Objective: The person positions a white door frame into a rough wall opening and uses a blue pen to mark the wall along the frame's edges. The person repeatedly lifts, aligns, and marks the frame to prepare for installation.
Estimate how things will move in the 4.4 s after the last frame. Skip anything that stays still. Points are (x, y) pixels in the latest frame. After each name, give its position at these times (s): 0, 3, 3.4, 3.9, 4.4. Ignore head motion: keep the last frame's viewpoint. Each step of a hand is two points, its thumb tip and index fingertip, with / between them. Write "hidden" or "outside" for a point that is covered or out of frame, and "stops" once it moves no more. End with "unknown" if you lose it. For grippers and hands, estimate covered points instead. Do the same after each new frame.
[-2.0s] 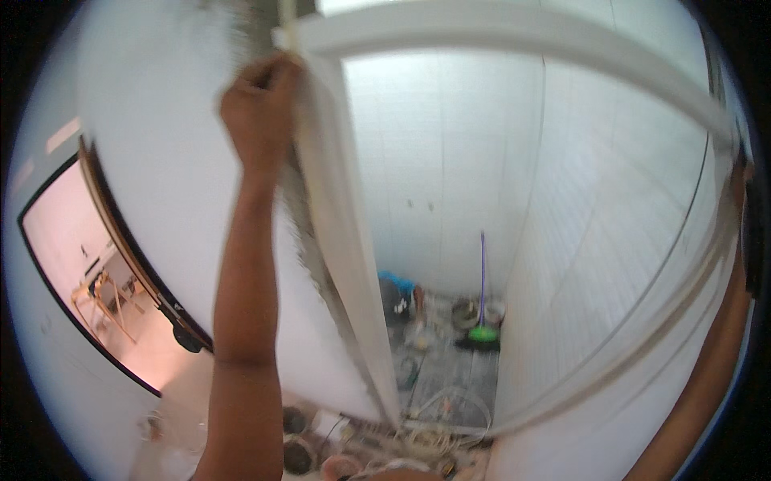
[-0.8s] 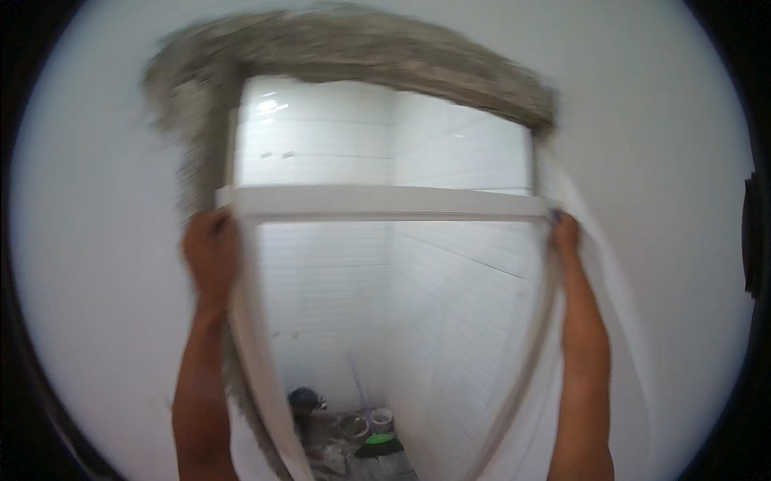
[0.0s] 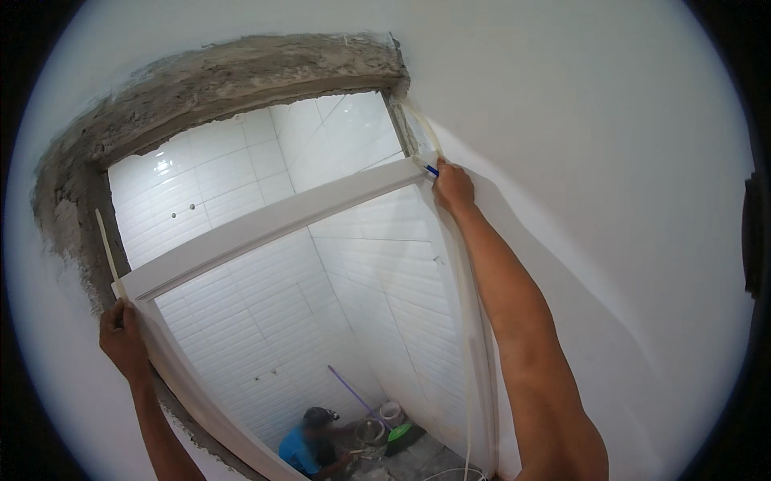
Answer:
blue pen with white cap: (430, 170) (454, 152) (436, 161) (421, 165) (418, 165)
left hand: (122, 307)/(120, 302) (104, 297)/(92, 290) (114, 304)/(107, 299) stops
right hand: (441, 172)/(441, 164) (449, 161)/(457, 161) (444, 168)/(440, 167) (435, 174)/(435, 166) (433, 174)/(433, 161)

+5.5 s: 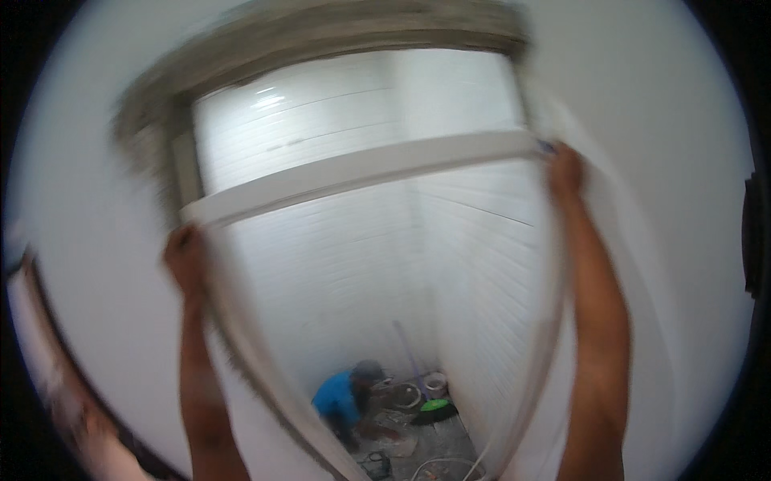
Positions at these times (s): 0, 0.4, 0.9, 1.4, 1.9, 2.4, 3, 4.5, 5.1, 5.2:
translucent water-level hose: (186, 202) (209, 187) (229, 176) (211, 192) (192, 201) (205, 196) (241, 173) (254, 279) (216, 336) (219, 336)
blue pen with white cap: (547, 147) (561, 143) (567, 141) (565, 148) (556, 145) (567, 144) (576, 140) (318, 302) (187, 146) (180, 142)
left hand: (192, 230)/(189, 226) (208, 222)/(203, 219) (212, 222)/(206, 213) (205, 227)/(202, 220) (198, 228)/(194, 218) (203, 228)/(199, 219) (212, 222)/(206, 213) (252, 284)/(274, 282) (218, 318)/(237, 326) (222, 320)/(239, 327)
right hand: (549, 152)/(552, 144) (566, 147)/(568, 144) (572, 143)/(574, 145) (567, 148)/(567, 144) (564, 155)/(562, 154) (568, 148)/(568, 146) (579, 144)/(582, 143) (297, 313)/(288, 295) (164, 176)/(189, 183) (172, 180)/(177, 175)

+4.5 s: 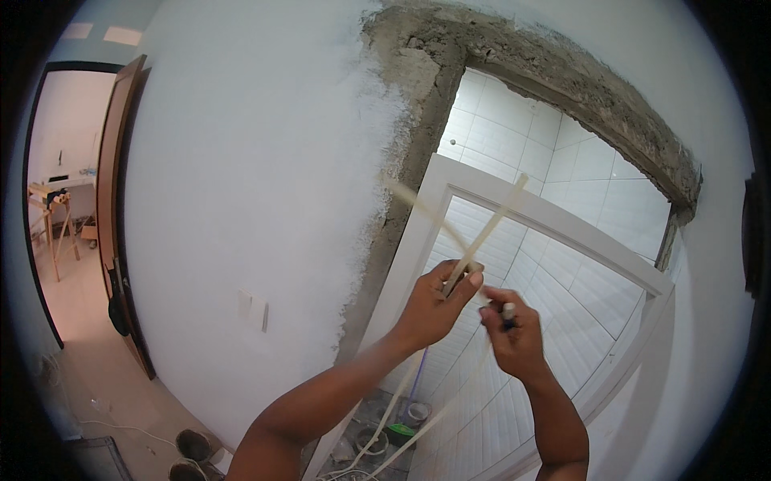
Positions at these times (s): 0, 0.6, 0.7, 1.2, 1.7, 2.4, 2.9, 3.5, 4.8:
translucent water-level hose: (464, 262) (347, 276) stops
blue pen with white cap: (508, 314) (500, 118) (479, 102) (465, 115) (464, 115) (465, 117) (465, 118) (465, 119) (449, 434)
left hand: (478, 270)/(475, 274) (367, 263)/(373, 280) (368, 267)/(372, 280) (369, 267)/(370, 285) (367, 267)/(369, 285) (367, 267)/(369, 284) (368, 269)/(369, 286) (369, 272)/(371, 282) (362, 272)/(366, 284)
right hand: (483, 312)/(482, 293) (465, 122)/(462, 141) (448, 124)/(443, 121) (443, 137)/(438, 131) (440, 138)/(437, 133) (441, 138)/(438, 133) (443, 140)/(438, 132) (442, 139)/(437, 134) (441, 421)/(433, 430)

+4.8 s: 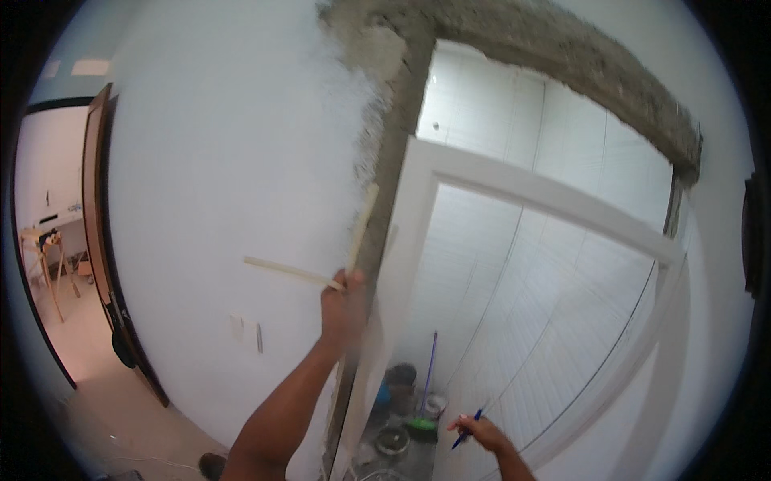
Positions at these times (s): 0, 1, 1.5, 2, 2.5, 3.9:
translucent water-level hose: (335, 284) (274, 289) (296, 293) (451, 332) (488, 308) (405, 165)
blue pen with white cap: (466, 430) outside outside (488, 419) (508, 391) (652, 286)
left hand: (351, 277)/(358, 288) (272, 220)/(278, 205) (307, 219)/(302, 217) (475, 324)/(460, 350) (494, 307)/(488, 327) (357, 183)/(352, 165)
right hand: (457, 418)/(449, 428) outside outside (477, 409)/(471, 403) (482, 375)/(471, 372) (653, 297)/(661, 288)

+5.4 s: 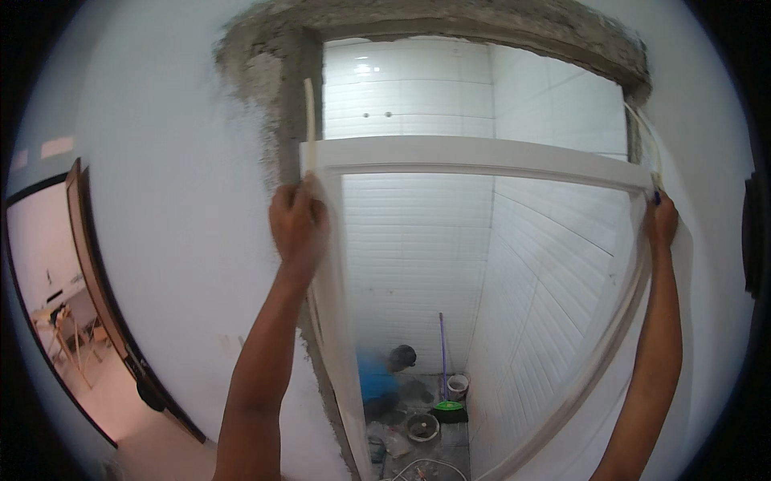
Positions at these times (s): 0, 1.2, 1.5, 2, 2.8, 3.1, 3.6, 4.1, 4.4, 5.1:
blue pen with white cap: (657, 196) (646, 196) (647, 191) (645, 191) stops
left hand: (311, 199)/(311, 178) (288, 193)/(289, 173) (288, 191)/(290, 170) stops
right hand: (653, 197)/(657, 189) (647, 202)/(650, 193) (648, 197)/(651, 189) (648, 197)/(650, 191) (642, 199)/(644, 201) stops

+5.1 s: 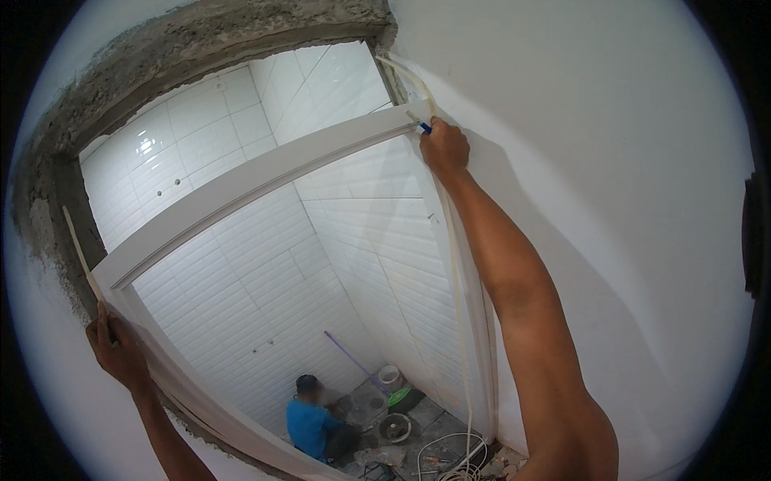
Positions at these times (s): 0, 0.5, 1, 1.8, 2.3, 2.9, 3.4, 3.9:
translucent water-level hose: (93, 281) (96, 286) (116, 264) (137, 237) (152, 225) (154, 220) (130, 256) (108, 272)
blue pen with white cap: (424, 126) (433, 127) (446, 120) (451, 115) (455, 115) (454, 113) (450, 120) (446, 123)
left hand: (107, 320)/(99, 302) (116, 319)/(108, 302) (124, 309)/(114, 294) (126, 302)/(116, 292) (122, 294)/(127, 299) (121, 296)/(126, 301) (123, 300)/(120, 300) (118, 303)/(114, 301)
right hand: (428, 135)/(432, 128) (434, 130)/(438, 131) (445, 125)/(449, 118) (448, 121)/(452, 117) (453, 118)/(457, 112) (450, 118)/(454, 113) (449, 125)/(453, 117) (445, 128)/(450, 117)

